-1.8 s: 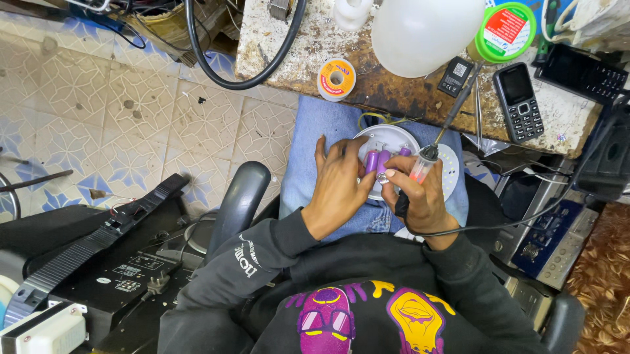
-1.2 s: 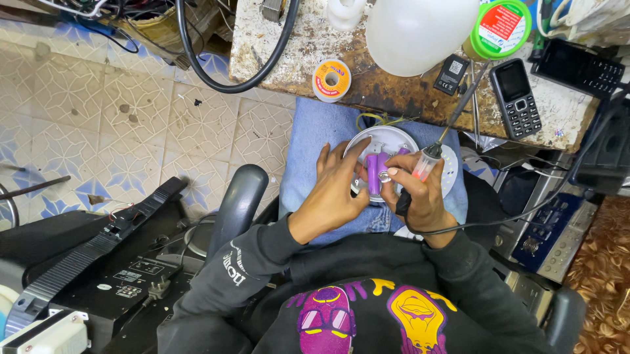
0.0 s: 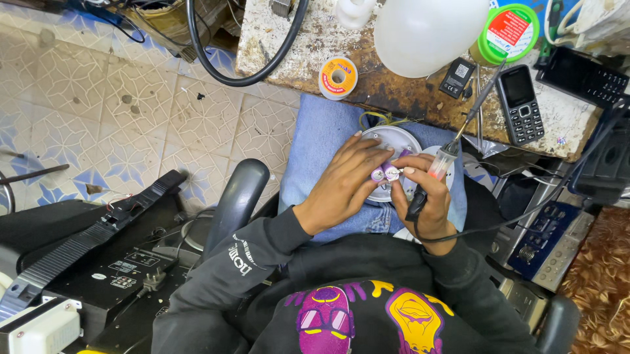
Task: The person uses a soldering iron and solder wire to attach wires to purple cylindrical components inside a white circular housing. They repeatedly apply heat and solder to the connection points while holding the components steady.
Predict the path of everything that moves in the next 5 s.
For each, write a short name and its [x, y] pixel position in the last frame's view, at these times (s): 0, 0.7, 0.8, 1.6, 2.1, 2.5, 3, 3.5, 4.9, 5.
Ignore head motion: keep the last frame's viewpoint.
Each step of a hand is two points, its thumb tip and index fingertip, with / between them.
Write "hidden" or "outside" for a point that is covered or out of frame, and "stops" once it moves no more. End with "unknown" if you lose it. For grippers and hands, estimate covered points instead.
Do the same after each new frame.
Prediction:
soldering iron: [445, 159] [435, 160] [433, 160] [424, 160] [435, 159] [430, 158] [437, 160] [433, 162] [431, 246] [430, 244]
pair of joined purple batteries: [384, 173] [377, 174] [377, 173] [373, 174] [379, 178] [375, 174] [379, 177] [375, 174] [365, 162] [365, 162]
left hand: [385, 181]/[393, 153] [380, 177]/[387, 156] [380, 176]/[386, 155] [375, 178]/[380, 153] [377, 178]/[385, 156] [373, 175]/[382, 151] [376, 178]/[385, 153] [377, 177]/[383, 155] [358, 169]/[369, 149] [357, 170]/[369, 149]
right hand: [391, 177]/[405, 172] [388, 180]/[398, 171] [386, 179]/[397, 170] [369, 184]/[387, 168] [384, 174]/[400, 167] [380, 176]/[394, 168] [378, 178]/[401, 168] [379, 177]/[396, 168] [427, 254]/[432, 250] [427, 251]/[432, 247]

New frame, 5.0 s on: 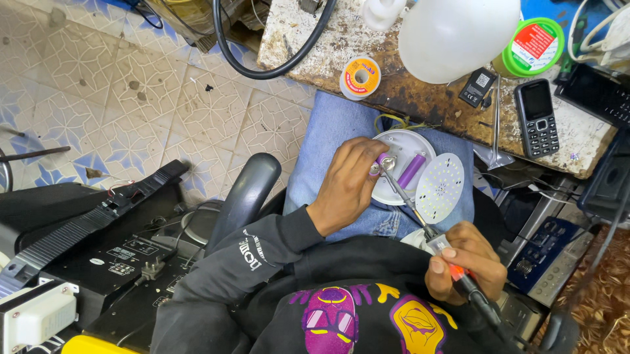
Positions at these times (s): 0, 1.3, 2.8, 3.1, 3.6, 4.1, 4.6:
soldering iron: [442, 249] [450, 243] [452, 237] [469, 227] [462, 131] [456, 126] [457, 126]
right hand: [439, 256]/[445, 252] [450, 248]/[452, 251] [459, 243]/[470, 243] [475, 232]/[487, 230] [458, 134]/[472, 132] [452, 131]/[464, 124] [452, 132]/[463, 125]

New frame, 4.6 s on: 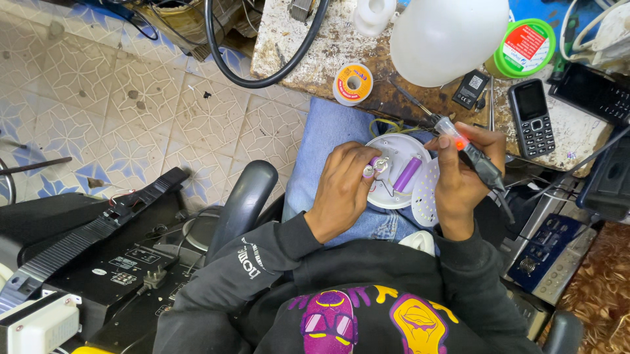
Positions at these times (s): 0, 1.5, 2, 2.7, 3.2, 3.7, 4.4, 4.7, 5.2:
soldering iron: [450, 130] [467, 221] [466, 220] [467, 220] [465, 222] [462, 221] [461, 219] [463, 220] [467, 221]
right hand: [446, 136]/[457, 129] [475, 231]/[485, 222] [473, 231]/[484, 220] [474, 231]/[485, 221] [473, 233]/[483, 224] [471, 234]/[482, 224] [472, 231]/[482, 222] [473, 231]/[483, 223] [476, 232]/[488, 224]

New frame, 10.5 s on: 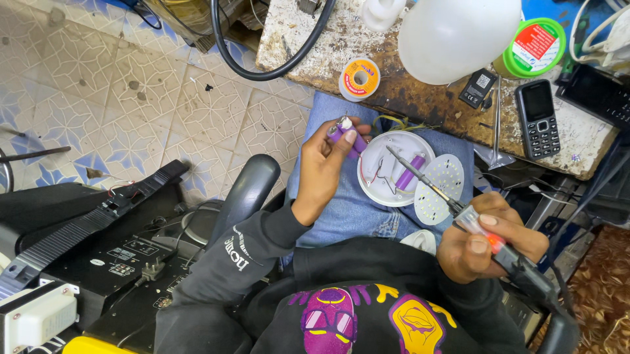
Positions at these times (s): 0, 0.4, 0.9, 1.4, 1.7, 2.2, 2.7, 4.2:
soldering iron: [471, 220] [432, 182] [390, 155] [395, 164] [397, 164] [400, 164] [415, 160] [420, 163]
pair of joined purple batteries: [348, 139] [346, 142] [352, 153] [353, 159] [354, 161] [355, 158] [356, 154] [360, 155]
left hand: [353, 134]/[358, 121] [343, 128]/[357, 123] [355, 139]/[367, 133] [361, 146]/[372, 136] [363, 151]/[374, 139] [360, 148]/[375, 137] [353, 142]/[366, 137] [359, 145]/[372, 142]
right hand: [480, 235]/[493, 227] [415, 199]/[416, 191] [361, 172]/[366, 158] [358, 178]/[371, 172] [359, 179]/[372, 174] [368, 180]/[379, 176] [382, 174]/[392, 168] [387, 172]/[400, 168]

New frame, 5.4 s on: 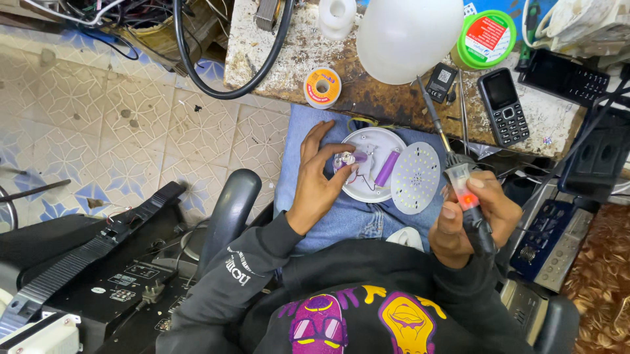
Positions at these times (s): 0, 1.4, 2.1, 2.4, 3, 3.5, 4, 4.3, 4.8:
soldering iron: [460, 179] [520, 200] [519, 204] [505, 209] [459, 192] [480, 184] [461, 165] [472, 165] [472, 163]
pair of joined purple batteries: [348, 160] hidden [360, 150] [360, 150] [360, 150] [360, 150] [360, 150] [357, 158] [361, 156]
single purple battery: [387, 168] [395, 159] [392, 168] [380, 168] [386, 175] [370, 154] [400, 182] [413, 181] [411, 179]
left hand: [354, 164]/[352, 149] [383, 167]/[378, 172] [387, 176]/[379, 170] [381, 175]/[378, 165] [383, 181]/[387, 161] [370, 163]/[365, 133] [391, 191]/[390, 174] [360, 175]/[335, 149] [360, 166]/[357, 151]
right hand: [453, 206]/[477, 186] [516, 223]/[540, 216] [521, 232]/[540, 219] [516, 236]/[531, 222] [440, 223]/[461, 204] [435, 202]/[435, 199] [390, 190]/[419, 182] [400, 185]/[430, 180] [399, 185]/[430, 178]

